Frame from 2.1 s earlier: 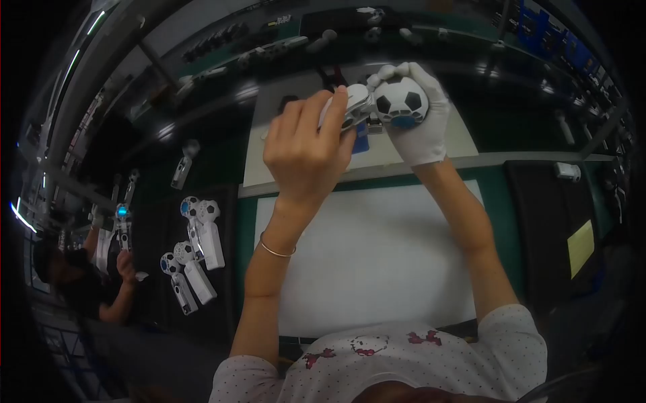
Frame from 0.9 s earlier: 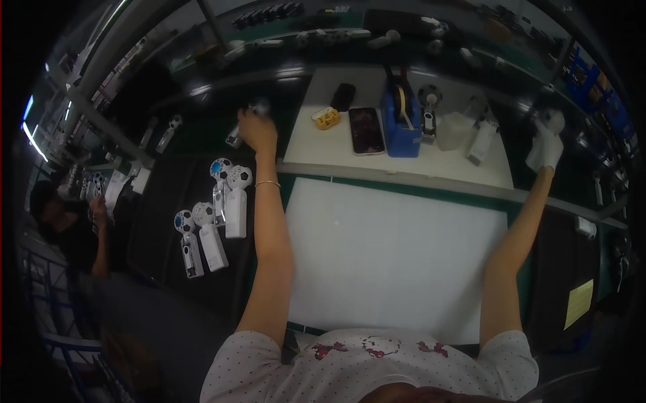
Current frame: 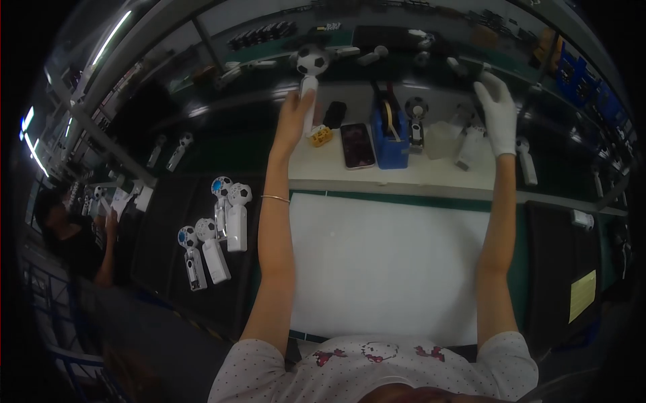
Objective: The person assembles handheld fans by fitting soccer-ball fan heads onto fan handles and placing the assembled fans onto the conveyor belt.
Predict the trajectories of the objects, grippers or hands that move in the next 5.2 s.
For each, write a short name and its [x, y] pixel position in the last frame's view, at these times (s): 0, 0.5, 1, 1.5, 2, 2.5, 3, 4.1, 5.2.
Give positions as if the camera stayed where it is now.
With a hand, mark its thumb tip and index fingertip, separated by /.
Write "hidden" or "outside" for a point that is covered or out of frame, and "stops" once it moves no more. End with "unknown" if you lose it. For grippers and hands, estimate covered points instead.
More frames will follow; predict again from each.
white soccer-ball handheld fan: [309, 87] [454, 135] [440, 125] [447, 144] [461, 124] [490, 113] [535, 117] [430, 144] [410, 127]
left hand: [312, 91]/[313, 97] [443, 168]/[418, 148] [406, 131]/[409, 114] [422, 142]/[430, 158] [308, 94]/[301, 94] [260, 143]/[254, 141] [260, 143]/[259, 142] [418, 137]/[416, 168] [393, 110]/[404, 146]
right hand: [477, 85]/[487, 75] [447, 119]/[466, 93] [473, 95]/[451, 93] [488, 114]/[459, 84] [425, 133]/[450, 90] [479, 84]/[468, 87] [542, 95]/[525, 91] [432, 146]/[443, 89] [413, 118]/[439, 73]

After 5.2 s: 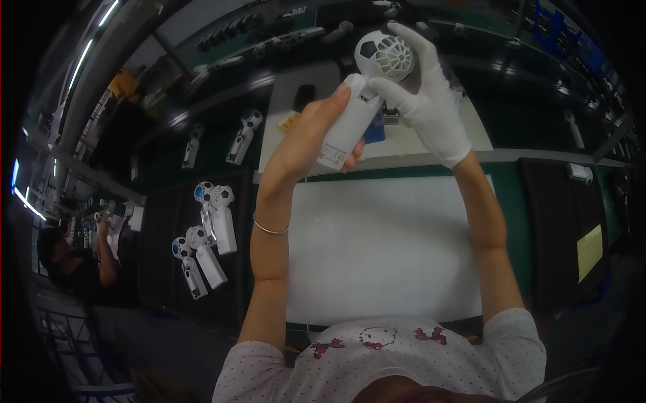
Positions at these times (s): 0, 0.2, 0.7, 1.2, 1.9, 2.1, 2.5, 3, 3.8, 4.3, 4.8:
white soccer-ball handheld fan: [361, 101] [367, 97] [448, 67] [513, 80] [546, 107] [560, 121] stops
white soccer-ball handheld fan: [243, 137] [243, 137] [250, 126] [249, 119] [302, 78] [340, 100] [370, 116] [362, 100] [382, 104] [405, 87] [432, 91]
white soccer-ball handheld fan: [193, 145] [193, 145] [193, 145] [193, 145] [193, 145] [193, 145] [193, 145] [193, 145] [193, 145] [247, 124] [240, 118]
left hand: [340, 86]/[367, 121] [331, 82]/[386, 120] [251, 129]/[232, 128] [257, 125]/[246, 133] [310, 93]/[335, 91] [343, 125]/[360, 117] [372, 155]/[359, 122] [339, 96]/[342, 88] [378, 147]/[369, 110] [255, 135]/[237, 139] [239, 118]/[249, 126]
right hand: [367, 90]/[391, 34] [390, 70]/[392, 41] [466, 33]/[437, 26] [513, 56]/[518, 58] [459, 49]/[470, 31] [374, 121]/[384, 33] [421, 65]/[398, 73] [370, 79]/[386, 61] [352, 135]/[381, 61] [393, 58]/[394, 44] [446, 50]/[396, 62]

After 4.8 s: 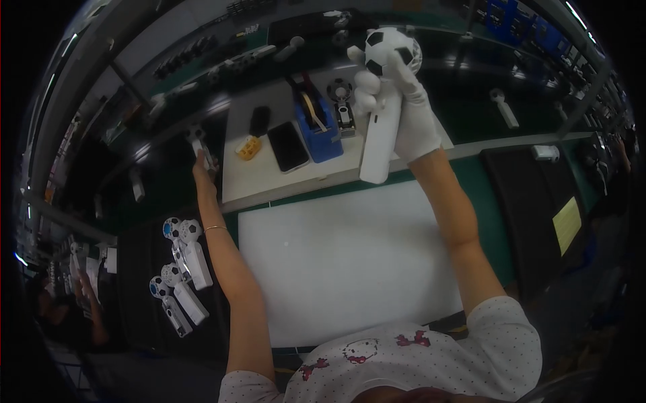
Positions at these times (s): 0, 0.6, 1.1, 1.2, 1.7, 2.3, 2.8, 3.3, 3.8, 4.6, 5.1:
white soccer-ball handheld fan: [386, 105] [434, 100] [454, 94] [452, 98] [473, 101] [546, 116] stops
white soccer-ball handheld fan: [202, 149] [197, 147] [195, 99] [202, 98] [281, 101] [354, 122] [339, 110] [329, 162] [396, 100] [472, 99] [503, 102]
white soccer-ball handheld fan: [136, 183] [136, 183] [136, 183] [136, 183] [136, 183] [136, 183] [136, 183] [136, 183] [136, 183] [209, 147] [212, 147]
left hand: [201, 150]/[211, 156] [197, 149]/[202, 143] [207, 99]/[220, 100] [217, 98]/[226, 99] [286, 123]/[286, 107] [345, 163]/[324, 118] [304, 115]/[319, 104] [321, 128]/[310, 115] [269, 110]/[247, 90] [222, 156]/[214, 149] [216, 158]/[212, 150]
right hand: [398, 60]/[348, 79] [491, 67]/[396, 18] [445, 90]/[457, 76] [446, 101]/[459, 84] [405, 45]/[394, 19] [402, 64]/[376, 66] [351, 82]/[349, 76] [317, 228]/[319, 157] [369, 72]/[355, 73] [501, 62]/[469, 46] [528, 76]/[509, 61]

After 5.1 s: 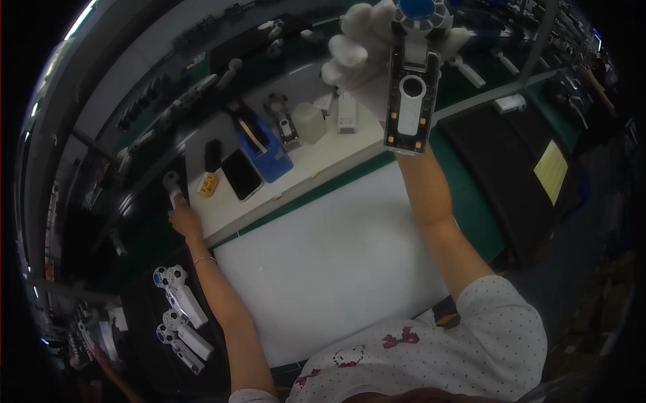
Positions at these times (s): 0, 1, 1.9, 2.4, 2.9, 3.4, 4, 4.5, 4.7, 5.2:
white soccer-ball handheld fan: [414, 73] [397, 82] [444, 92] stops
white soccer-ball handheld fan: [175, 192] [141, 169] [240, 165] [241, 166] [248, 181] [260, 138] [334, 88] [264, 141] [341, 133] [349, 155]
left hand: [180, 202]/[176, 195] [156, 161]/[179, 148] [272, 192]/[253, 160] [221, 170]/[217, 172] [256, 173]/[233, 162] [236, 162]/[288, 154] [244, 155]/[221, 129] [190, 201]/[183, 204] stops
right hand: [442, 29]/[405, 21] [389, 78]/[398, 70] [276, 76]/[251, 97] [255, 122]/[255, 98] [239, 224]/[225, 137] [236, 117]/[235, 95] [399, 26]/[274, 28] [379, 42]/[396, 30] [387, 74]/[404, 65] [372, 69]/[376, 63]

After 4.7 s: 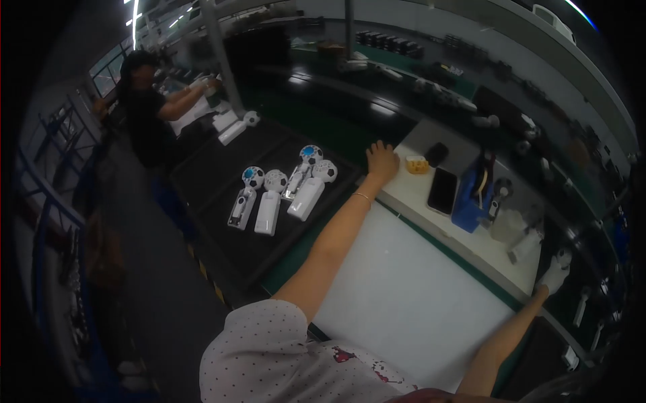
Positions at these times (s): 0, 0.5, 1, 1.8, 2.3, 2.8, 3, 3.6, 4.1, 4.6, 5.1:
white soccer-ball handheld fan: [554, 272] [551, 286] [546, 300] stops
left hand: [394, 154]/[386, 149] [395, 155]/[387, 151] [397, 155]/[389, 148] [403, 159]/[401, 146] stops
right hand: [558, 257]/[568, 264] [554, 242]/[558, 241] [544, 248]/[547, 239] [543, 242]/[546, 233] stops

